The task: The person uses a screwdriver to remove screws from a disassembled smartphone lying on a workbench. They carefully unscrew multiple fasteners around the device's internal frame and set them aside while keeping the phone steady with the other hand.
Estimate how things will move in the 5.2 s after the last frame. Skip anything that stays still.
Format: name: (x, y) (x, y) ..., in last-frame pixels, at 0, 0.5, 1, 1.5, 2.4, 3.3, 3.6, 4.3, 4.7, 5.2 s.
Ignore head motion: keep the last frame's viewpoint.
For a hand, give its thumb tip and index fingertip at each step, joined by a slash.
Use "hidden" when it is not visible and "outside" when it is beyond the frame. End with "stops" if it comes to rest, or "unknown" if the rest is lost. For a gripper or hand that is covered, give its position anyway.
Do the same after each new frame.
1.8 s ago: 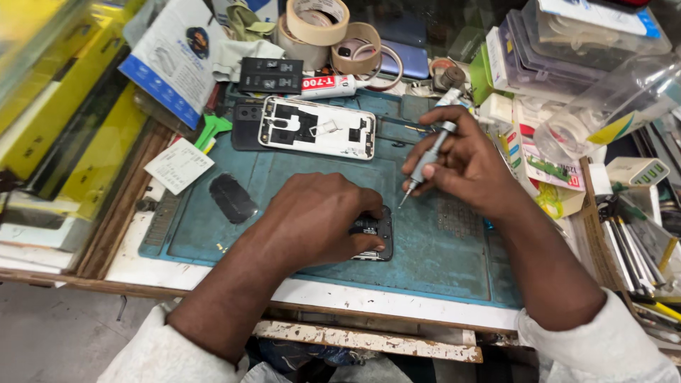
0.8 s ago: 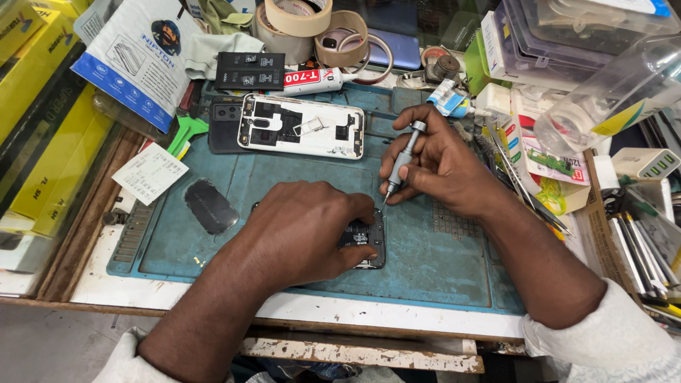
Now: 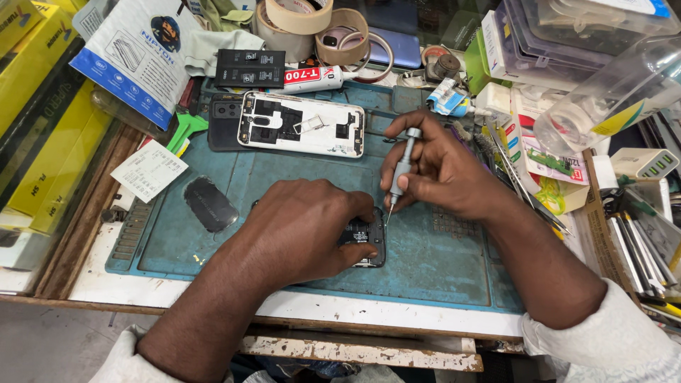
grey precision screwdriver: (402, 173) (398, 175) (398, 177) (400, 185) (405, 180) (402, 195) stops
right hand: (400, 182)/(390, 134) (395, 187)/(385, 140) (395, 194)/(386, 145) (390, 211)/(383, 158) (393, 201)/(392, 149) (401, 218)/(378, 161) (395, 223)/(377, 158) (389, 222)/(372, 162) stops

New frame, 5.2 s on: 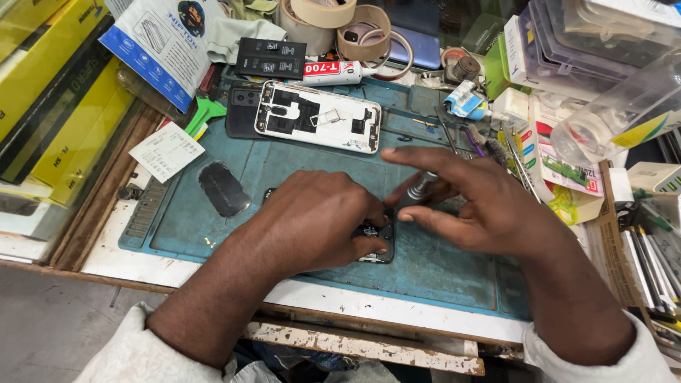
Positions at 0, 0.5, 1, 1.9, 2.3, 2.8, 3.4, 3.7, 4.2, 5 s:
grey precision screwdriver: (419, 189) (433, 141) (421, 126) (405, 130) (422, 130) (416, 137) (418, 143) (421, 143) (432, 194) (420, 204)
opened black smartphone with exposed battery: (369, 232) (371, 230) (351, 232) (351, 232) (351, 232) (351, 232) (351, 232) (351, 232) (365, 229) (366, 228)
left hand: (378, 259)/(379, 227) (379, 257)/(379, 228) (360, 204)/(360, 171) (348, 195)/(335, 185) (352, 167)/(348, 135) (353, 168)/(352, 161) (351, 173)/(352, 164) (361, 180)/(361, 171) (374, 264)/(380, 213) (372, 254)/(368, 210)
right hand: (405, 219)/(388, 159) (415, 155)/(430, 110) (418, 136)/(433, 112) (403, 141)/(416, 124) (420, 135)/(439, 104) (419, 141)/(436, 109) (414, 151)/(431, 111) (415, 154)/(437, 100) (422, 215)/(417, 167) (417, 231)/(392, 177)

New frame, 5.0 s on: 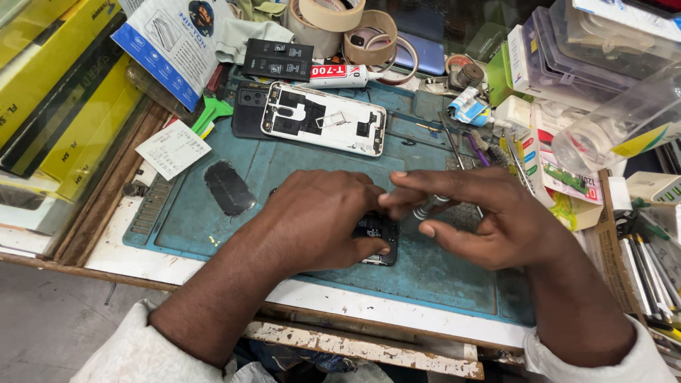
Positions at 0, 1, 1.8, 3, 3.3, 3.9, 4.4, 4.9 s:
grey precision screwdriver: (426, 207) (423, 207) (424, 204) (421, 211) (422, 205) (420, 210) (421, 203) (442, 149)
opened black smartphone with exposed battery: (371, 231) (370, 231) (370, 230) (370, 231) (370, 231) (370, 230) (370, 235) (358, 221)
left hand: (376, 257)/(373, 213) (376, 256)/(377, 214) (375, 256)/(380, 211) (373, 257)/(377, 215) (374, 258)/(380, 213) (375, 267)/(372, 218) (371, 272)/(378, 211) (381, 238)/(357, 167)
right hand: (422, 235)/(400, 180) (416, 232)/(392, 181) (410, 236)/(397, 178) (407, 238)/(394, 187) (406, 235)/(391, 181) (409, 239)/(392, 189) (406, 237)/(390, 177) (424, 167)/(443, 107)

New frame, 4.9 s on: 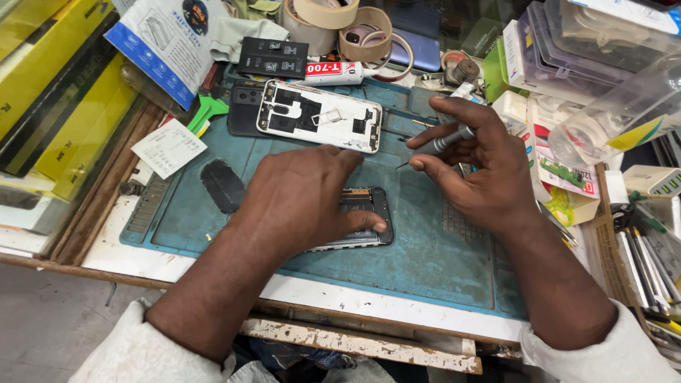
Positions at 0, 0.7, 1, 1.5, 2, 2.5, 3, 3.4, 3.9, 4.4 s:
grey precision screwdriver: (438, 145) (420, 136) (416, 134) (409, 132) (415, 136) (415, 137) (415, 141) (419, 145) (414, 200) (413, 203)
opened black smartphone with exposed battery: (355, 217) (349, 231) (349, 226) (349, 226) (349, 226) (349, 226) (349, 226) (349, 226) (356, 230) (356, 232)
left hand: (379, 234)/(354, 164) (380, 206)/(347, 141) (370, 209)/(335, 129) (369, 198)/(336, 131) (353, 176)/(354, 157) (354, 170)/(352, 164) (352, 175)/(350, 169) (362, 184)/(361, 172) (372, 225)/(353, 194) (372, 225)/(351, 194)
right hand: (421, 163)/(439, 103) (414, 150)/(426, 100) (413, 147)/(421, 100) (408, 145)/(416, 104) (419, 141)/(430, 97) (419, 145)/(430, 99) (415, 150)/(430, 103) (416, 156)/(437, 97) (402, 222)/(391, 176) (398, 228)/(387, 182)

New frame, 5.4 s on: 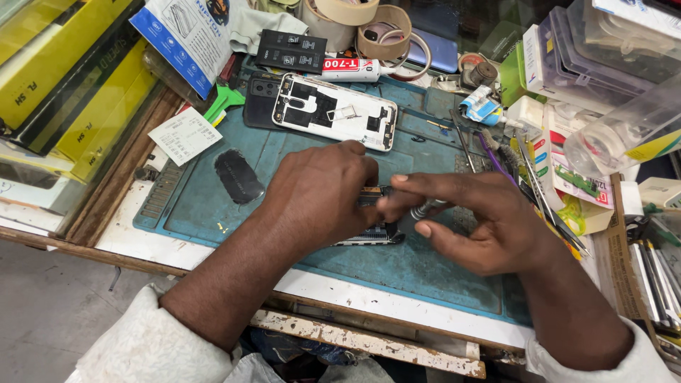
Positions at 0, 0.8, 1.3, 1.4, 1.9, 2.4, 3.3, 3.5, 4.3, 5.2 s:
grey precision screwdriver: (425, 209) (421, 211) (421, 209) (420, 208) (425, 201) (422, 208) (421, 209) (426, 201) (433, 141) (428, 134)
left hand: (381, 217)/(362, 191) (383, 223)/(364, 190) (383, 221)/(363, 191) (385, 222)/(364, 191) (384, 222)/(368, 188) (382, 215)/(365, 190) (377, 220)/(361, 190) (378, 218)/(362, 187) (359, 177)/(365, 133) (357, 180)/(369, 134)
right hand: (416, 231)/(400, 183) (406, 239)/(398, 178) (405, 232)/(395, 176) (407, 233)/(397, 171) (404, 233)/(395, 173) (402, 241)/(392, 180) (408, 244)/(393, 183) (412, 228)/(400, 170) (434, 150)/(440, 114) (430, 144)/(432, 118)

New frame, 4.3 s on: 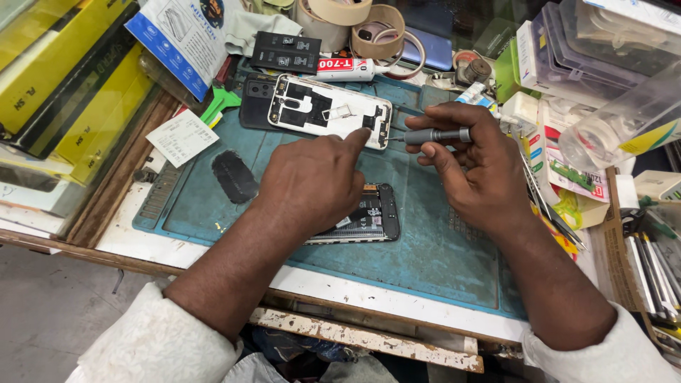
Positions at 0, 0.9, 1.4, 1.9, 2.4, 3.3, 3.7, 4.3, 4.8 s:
grey precision screwdriver: (428, 136) (422, 130) (417, 136) (415, 137) (437, 143) (445, 151) (439, 153) (441, 150) (442, 147)
left hand: (356, 174)/(361, 131) (353, 177)/(365, 131) (351, 180)/(356, 128) (351, 180)/(357, 131) (348, 159)/(354, 132) (371, 202)/(378, 180) (376, 201)/(374, 192) (374, 192)/(374, 186) (374, 185)/(376, 179)
right hand: (429, 145)/(434, 110) (425, 139)/(426, 114) (418, 145)/(420, 118) (417, 146)/(417, 119) (433, 147)/(442, 110) (443, 151)/(454, 110) (440, 151)/(451, 111) stops

